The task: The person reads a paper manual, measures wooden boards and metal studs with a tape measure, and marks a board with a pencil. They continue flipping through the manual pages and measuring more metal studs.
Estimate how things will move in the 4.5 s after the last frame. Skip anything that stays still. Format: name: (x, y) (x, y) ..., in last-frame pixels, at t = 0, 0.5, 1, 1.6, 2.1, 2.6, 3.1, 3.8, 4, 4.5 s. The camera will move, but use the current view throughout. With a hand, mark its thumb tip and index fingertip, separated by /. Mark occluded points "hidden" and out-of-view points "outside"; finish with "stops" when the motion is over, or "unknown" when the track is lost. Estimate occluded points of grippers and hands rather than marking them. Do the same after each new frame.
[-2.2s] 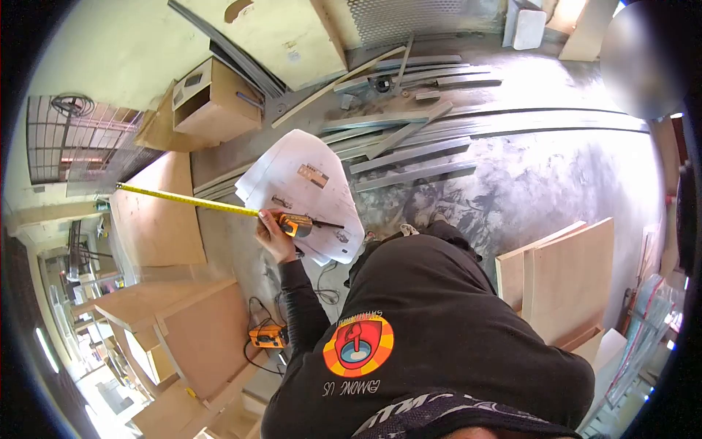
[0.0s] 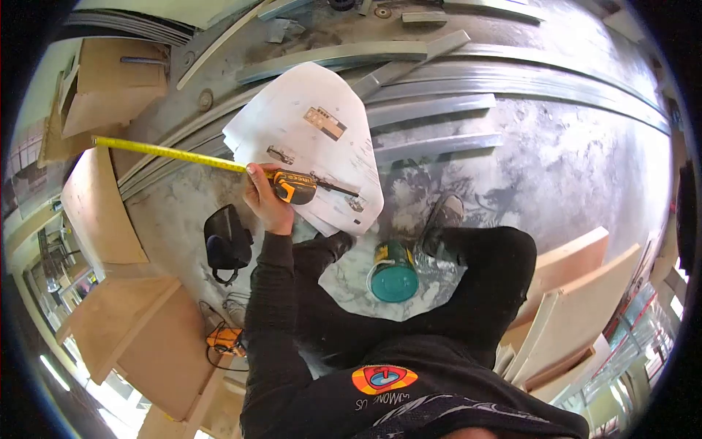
white paper manual: (309, 143) (322, 152) (437, 188) (555, 305) (498, 234) (440, 230) (405, 213) (413, 223) (417, 244) (409, 224)
orange and black tape measure: (293, 187) (298, 172) (382, 210) (512, 323) (572, 309) (571, 320) (572, 321) (562, 326) stops
left hand: (245, 169)/(273, 171) (261, 158)/(284, 160) (374, 198)/(380, 204) (553, 313)/(538, 305) (467, 240)/(466, 244) (396, 241)/(385, 252) (354, 232)/(337, 241) (376, 220)/(366, 224) (388, 240)/(379, 244) (414, 248)/(416, 234)
right hand: (508, 352)/(503, 350) (469, 313)/(467, 311) (483, 348)/(482, 342) (513, 336)/(516, 315) (571, 294)/(573, 296) (573, 306)/(576, 315) (576, 307)/(579, 315) (585, 279)/(599, 279) (490, 272)/(506, 268) (406, 242)/(424, 211)

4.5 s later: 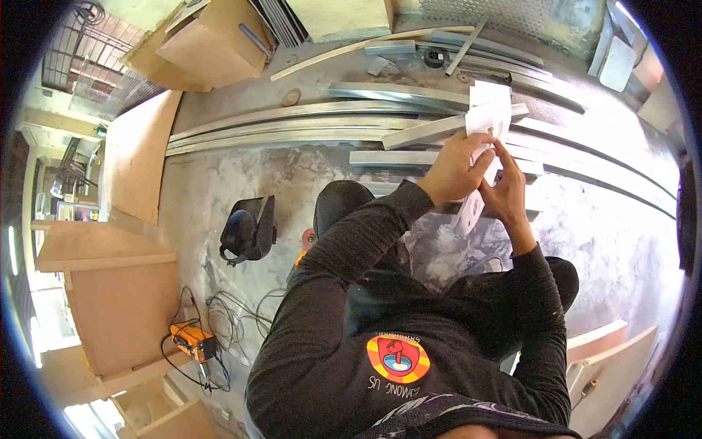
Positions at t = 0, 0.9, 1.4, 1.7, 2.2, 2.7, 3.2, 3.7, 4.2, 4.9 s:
white paper manual: (485, 137) (490, 152) (493, 161) (505, 145) (534, 137) (535, 131) (538, 134) (510, 126) (493, 132) (495, 130)
left hand: (490, 154)/(492, 141) (506, 176)/(508, 152) (513, 191)/(514, 135) (500, 162)/(494, 112) (458, 121)/(423, 61) (445, 110)/(390, 63) (455, 106)/(449, 87) (465, 114)/(467, 109) (476, 135)/(481, 131) (474, 138)/(483, 133)
right hand: (476, 171)/(495, 140) (488, 171)/(493, 147) (508, 170)/(500, 152) (519, 160)/(506, 168) (600, 155)/(580, 143) (598, 150)/(582, 137) (599, 151)/(582, 137) (562, 146)/(549, 137) (516, 145)/(507, 152) (494, 158)/(499, 142)

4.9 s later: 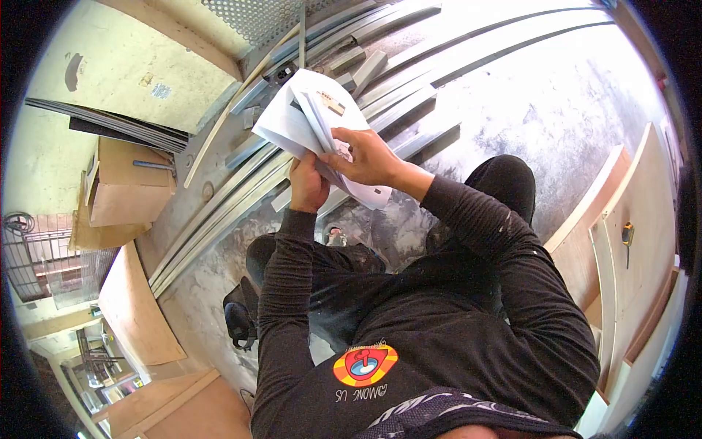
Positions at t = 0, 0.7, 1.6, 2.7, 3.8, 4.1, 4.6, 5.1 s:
white paper manual: (320, 126) (318, 132) (329, 160) stops
left hand: (313, 147)/(320, 133) (315, 149)/(323, 137) (328, 162)/(329, 150) stops
right hand: (329, 156)/(326, 137) (331, 167)/(326, 150) (335, 188)/(330, 171) stops

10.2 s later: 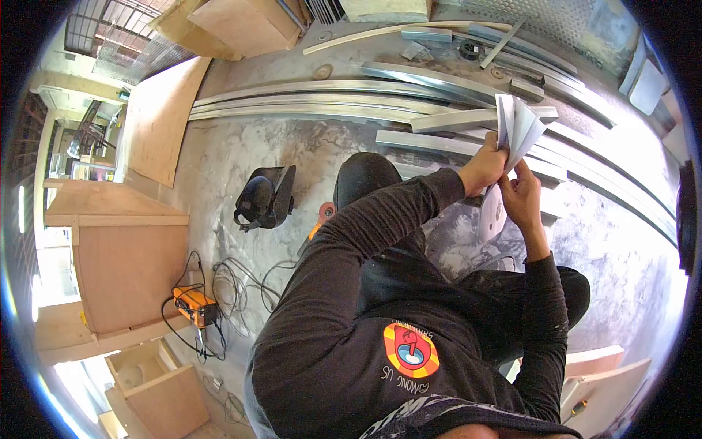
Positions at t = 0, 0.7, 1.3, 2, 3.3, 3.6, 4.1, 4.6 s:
white paper manual: (511, 149) (511, 149) (511, 149) (507, 146) (537, 110) (536, 114) (531, 112) (510, 97)
left hand: (508, 146)/(511, 138) (507, 144)/(510, 140) (507, 146)/(511, 139) (505, 145)/(507, 133) (489, 102)/(516, 106) (484, 104)/(511, 107) (477, 97)/(508, 97) (460, 84)/(485, 77)

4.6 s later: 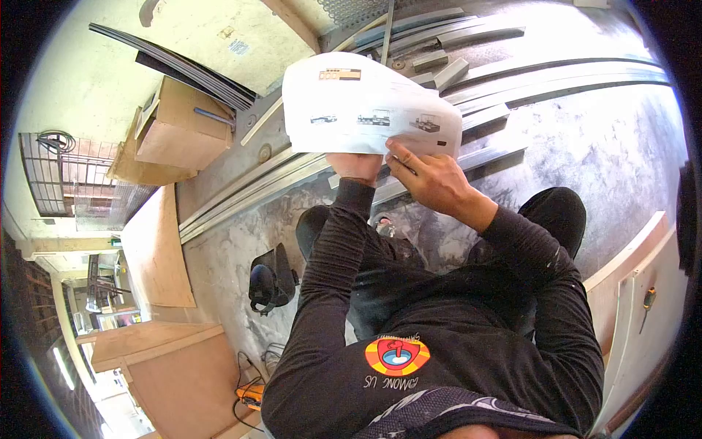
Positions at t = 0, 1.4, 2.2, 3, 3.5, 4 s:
white paper manual: (371, 108) (355, 113) (353, 115) (364, 116) stops
left hand: (329, 128)/(347, 104) (312, 130)/(336, 104) (312, 130)/(336, 102) (325, 129)/(353, 103) (332, 131)/(358, 105) (334, 131)/(359, 106)
right hand: (406, 173)/(398, 162) (410, 175)/(402, 162) (407, 174)/(396, 154) (407, 169)/(402, 132) stops

